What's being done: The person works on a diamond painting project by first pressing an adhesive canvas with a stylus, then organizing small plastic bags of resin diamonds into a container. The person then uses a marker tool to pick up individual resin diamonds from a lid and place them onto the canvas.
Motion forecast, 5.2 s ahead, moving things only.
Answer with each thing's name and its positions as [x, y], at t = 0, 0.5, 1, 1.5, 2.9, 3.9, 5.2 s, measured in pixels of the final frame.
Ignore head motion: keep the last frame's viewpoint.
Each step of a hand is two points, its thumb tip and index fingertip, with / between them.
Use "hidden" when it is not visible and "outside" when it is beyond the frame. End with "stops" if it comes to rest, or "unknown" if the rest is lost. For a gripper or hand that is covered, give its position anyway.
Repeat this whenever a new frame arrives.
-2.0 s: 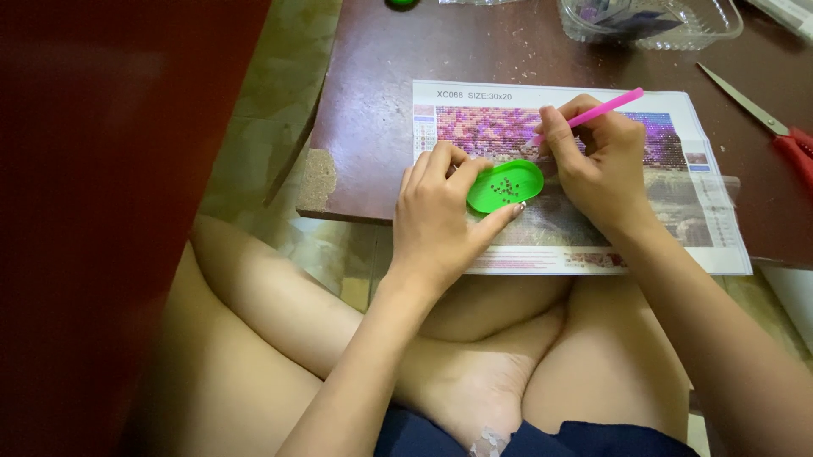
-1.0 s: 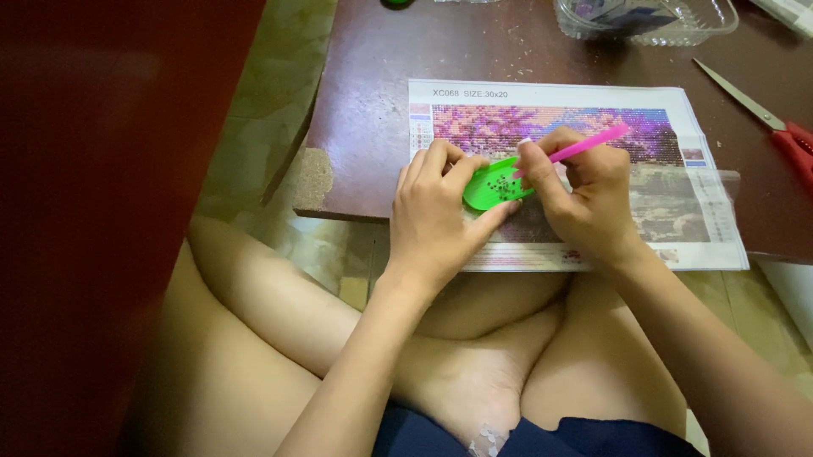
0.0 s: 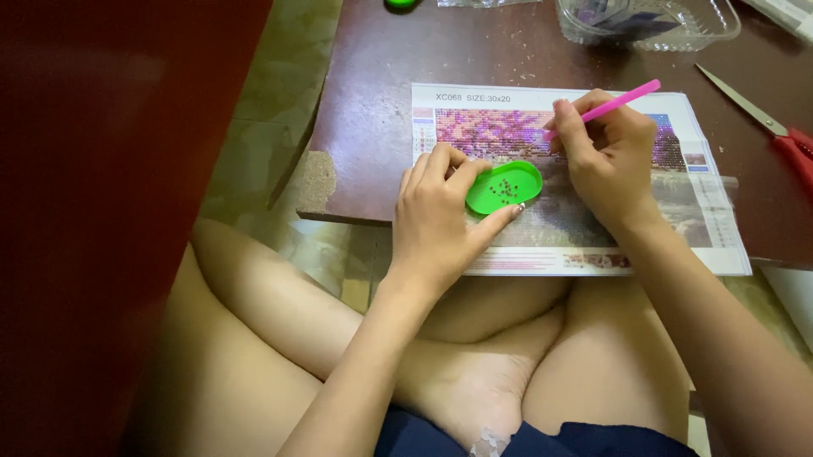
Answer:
pink stylus pen: [600, 110] [597, 111] [597, 112] [575, 168] [565, 171] [595, 121] [580, 158]
right hand: [560, 106]/[552, 125] [561, 107]/[553, 126] [555, 111]/[552, 122] [540, 155]/[528, 142] [528, 169]/[523, 179] [558, 113]/[552, 131] [546, 156]/[539, 175]

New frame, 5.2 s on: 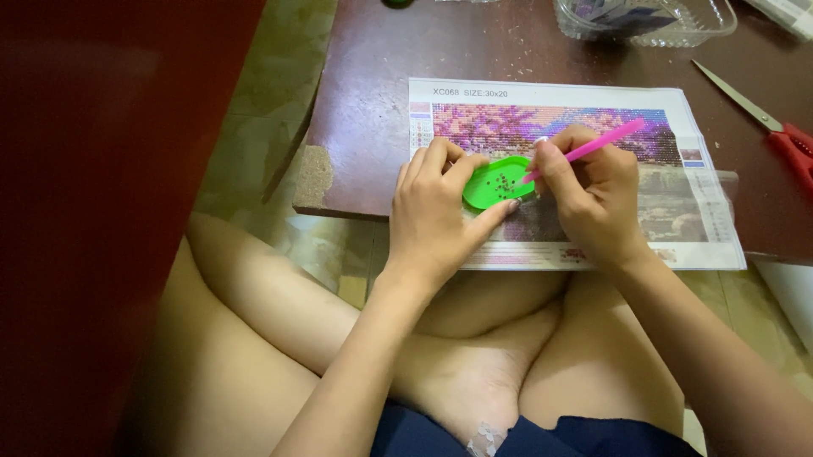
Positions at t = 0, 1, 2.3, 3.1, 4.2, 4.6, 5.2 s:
pink stylus pen: [579, 152] [593, 134] [589, 108] [586, 109] [588, 111] [627, 116] [587, 180]
green oval tray with resin diamonds: [499, 183] [501, 182] [501, 182] [501, 183] [501, 183] [501, 185] [517, 183]
left hand: [505, 203]/[487, 165] [507, 203]/[488, 167] [506, 202]/[486, 165] [507, 202]/[486, 166] [507, 203]/[487, 166] [509, 202]/[487, 168] [511, 212]/[489, 135]
right hand: [545, 150]/[537, 169] [554, 131]/[543, 148] [555, 102]/[549, 123] [548, 105]/[543, 123] [551, 106]/[546, 123] [586, 98]/[568, 107] [539, 214]/[536, 164]

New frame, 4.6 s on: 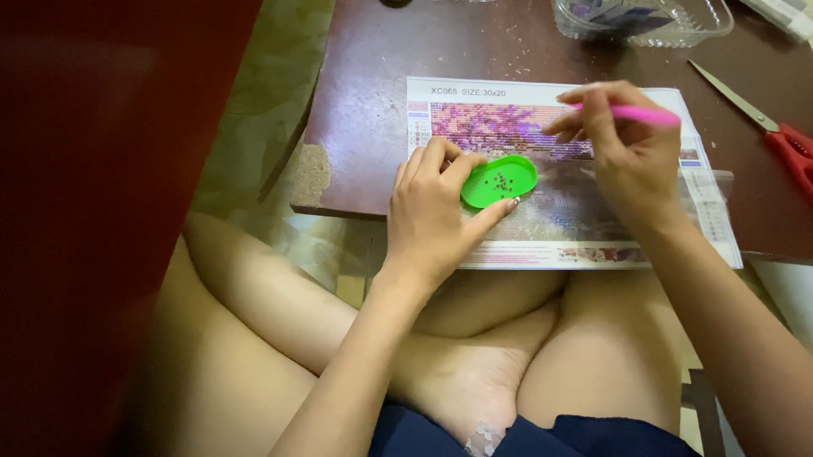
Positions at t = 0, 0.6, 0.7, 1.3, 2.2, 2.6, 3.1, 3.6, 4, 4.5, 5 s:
pink stylus pen: [622, 113] [584, 177] [622, 155] [568, 178] [591, 141] [590, 141] [589, 103] [579, 110] [587, 105] [559, 169] [555, 174]
green oval tray with resin diamonds: [498, 183] [514, 181] [548, 153] [507, 187] stops
left hand: [506, 200]/[484, 166] [508, 210]/[485, 133] [511, 212]/[483, 133] [502, 209]/[488, 164] stops
right hand: [582, 96]/[564, 104] [536, 211]/[532, 161] [568, 194]/[575, 135] [531, 222]/[523, 166] [551, 146]/[547, 146] [549, 146]/[547, 149] [550, 109]/[549, 115] [541, 116]/[542, 125] [549, 108]/[543, 115] [527, 157]/[521, 140] [524, 161]/[520, 150]

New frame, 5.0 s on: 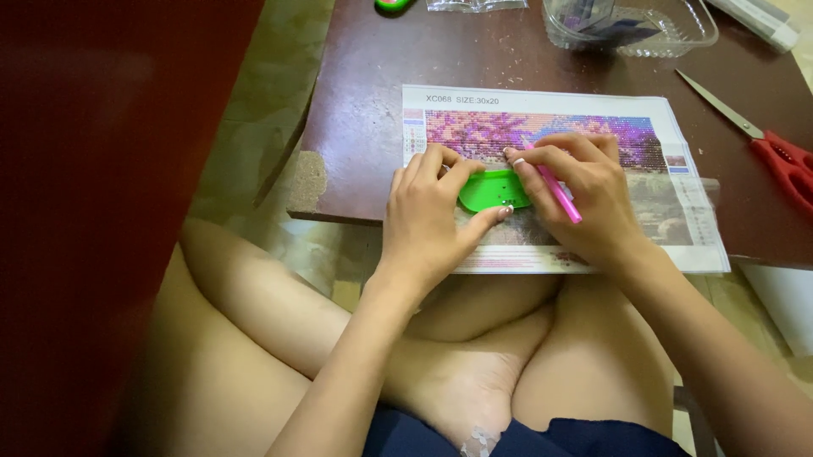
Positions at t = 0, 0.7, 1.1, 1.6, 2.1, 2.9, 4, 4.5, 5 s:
pink stylus pen: [550, 180] [548, 180] [549, 179] [547, 179] [549, 179] [585, 157] [591, 166] [591, 175] [579, 182]
right hand: [520, 168]/[516, 157] [517, 170]/[514, 158] [517, 171]/[515, 153] [516, 172]/[514, 154] [514, 177]/[512, 158] [555, 140]/[549, 118] [557, 164]/[551, 165] [558, 171]/[552, 172] [546, 182]/[537, 189]

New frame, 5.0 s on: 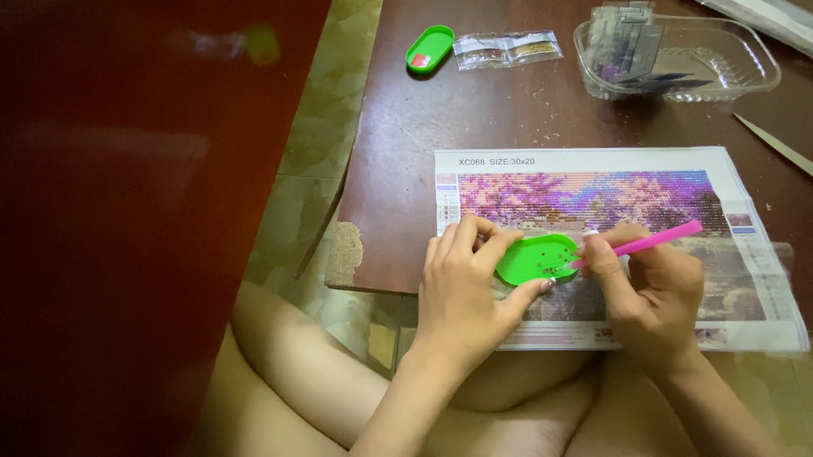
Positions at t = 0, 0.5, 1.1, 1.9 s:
pink stylus pen: [634, 248] [625, 250] [675, 214] [595, 191]
right hand: [594, 246]/[584, 255] [589, 248]/[578, 258] [629, 206]/[615, 213] [558, 191]/[551, 194]

